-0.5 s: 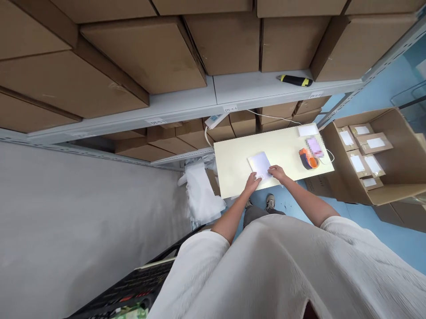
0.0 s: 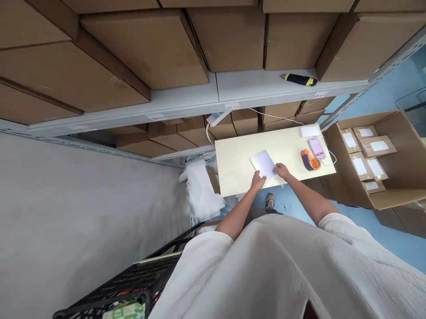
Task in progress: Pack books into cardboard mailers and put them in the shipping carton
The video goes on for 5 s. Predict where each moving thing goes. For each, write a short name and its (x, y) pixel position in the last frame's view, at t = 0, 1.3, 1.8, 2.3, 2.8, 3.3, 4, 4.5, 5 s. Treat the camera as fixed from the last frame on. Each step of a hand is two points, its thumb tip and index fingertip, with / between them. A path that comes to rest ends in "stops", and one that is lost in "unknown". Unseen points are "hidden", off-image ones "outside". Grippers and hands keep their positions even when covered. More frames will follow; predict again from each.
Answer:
small white wrapped book: (264, 166) (254, 170) (254, 170) (238, 162) (226, 155) (225, 156) (231, 156) stops
left hand: (265, 177)/(260, 170) (241, 178)/(233, 174) (246, 176)/(246, 174) (236, 172)/(235, 168) (223, 163)/(222, 159) (219, 169)/(217, 161) (240, 202)/(235, 194) (219, 283)/(207, 279) outside
right hand: (273, 169)/(274, 166) (262, 174)/(264, 170) (261, 174)/(262, 173) (244, 169)/(245, 168) (231, 161)/(233, 157) (239, 164)/(239, 162) (252, 189)/(249, 188) (219, 263)/(216, 264) outside

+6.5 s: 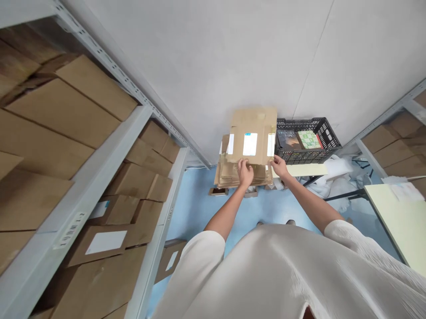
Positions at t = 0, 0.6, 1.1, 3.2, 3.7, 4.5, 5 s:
brown cardboard mailer with white labels: (252, 137) (334, 147) (412, 196) (407, 220) (414, 221) outside outside
left hand: (249, 168)/(249, 161) (317, 173)/(321, 166) (380, 207)/(387, 202) (390, 209)/(392, 204) (394, 200)/(400, 198) outside outside
right hand: (269, 161)/(268, 160) (344, 179)/(341, 177) (404, 225)/(408, 232) outside outside outside unknown

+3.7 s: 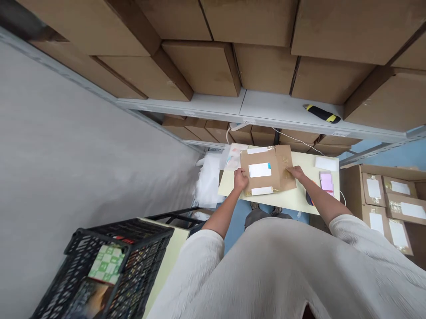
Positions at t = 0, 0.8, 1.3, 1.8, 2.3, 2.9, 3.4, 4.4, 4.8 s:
brown cardboard mailer with white labels: (267, 170) (272, 165) (276, 168) (278, 168) (279, 169) (279, 173) (275, 177) stops
left hand: (244, 178)/(244, 171) (252, 157)/(252, 155) (254, 165)/(255, 156) (260, 173)/(264, 169) (261, 170)/(259, 160) (264, 165)/(263, 157) (262, 169)/(262, 161) (275, 183)/(279, 176) (274, 182)/(278, 173)
right hand: (284, 168)/(291, 168) (301, 169)/(304, 158) unknown

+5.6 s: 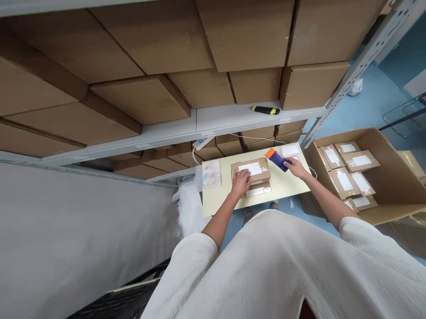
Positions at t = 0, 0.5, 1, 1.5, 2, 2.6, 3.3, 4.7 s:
orange and blue tape dispenser: (277, 159) (251, 161) (259, 162) (261, 163) (254, 165) (249, 163) (245, 167) (246, 167)
left hand: (250, 181)/(252, 174) (245, 182)/(247, 176) (244, 178)/(246, 173) (252, 164)/(246, 162) (243, 167)/(234, 163) (225, 172)/(215, 170) (227, 176)/(221, 173) (242, 180)/(238, 164)
right hand: (283, 163)/(282, 163) (259, 160)/(260, 161) (267, 171)/(266, 163) (267, 171)/(267, 164) (262, 172)/(263, 164) (262, 169)/(260, 161) (262, 169)/(257, 164) (262, 173)/(258, 165)

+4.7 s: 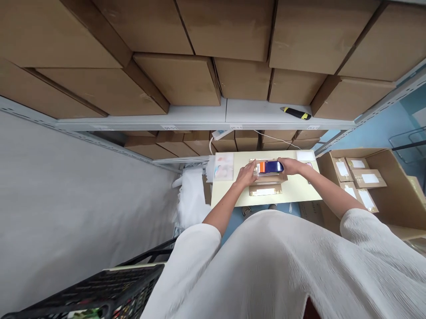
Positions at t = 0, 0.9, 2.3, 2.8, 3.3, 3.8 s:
brown cardboard mailer with white labels: (268, 177) (268, 175) (268, 176) (268, 175) (267, 174) (267, 164)
orange and blue tape dispenser: (270, 167) (308, 167) (299, 174) (297, 172) hidden hidden
left hand: (258, 178)/(257, 161) (257, 178)/(256, 163) (257, 178)/(258, 166) (258, 176)/(259, 168) (258, 168)/(251, 159) (253, 156)/(248, 148)
right hand: (281, 175)/(277, 166) (316, 173)/(311, 168) (297, 179)/(298, 177) (290, 170)/(293, 169) (279, 166)/(289, 155) (284, 157)/(290, 147)

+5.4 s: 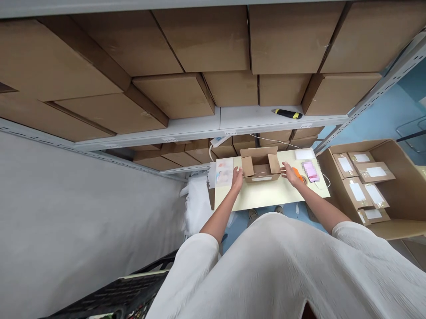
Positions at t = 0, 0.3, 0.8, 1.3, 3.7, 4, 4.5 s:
small white wrapped book: (224, 171) (224, 171) (224, 171) (224, 171) (219, 169) (229, 152) (261, 164)
left hand: (243, 168)/(238, 165) (248, 170)/(250, 163) (254, 173)/(257, 171) (251, 184)/(247, 167) (213, 175)/(211, 172) (216, 163)/(214, 157) (253, 162)/(256, 160)
right hand: (285, 162)/(280, 163) (276, 163)/(273, 159) (272, 167)/(272, 166) (273, 181)/(269, 156) (272, 179)/(268, 155) (272, 179)/(268, 155) (274, 177)/(278, 155)

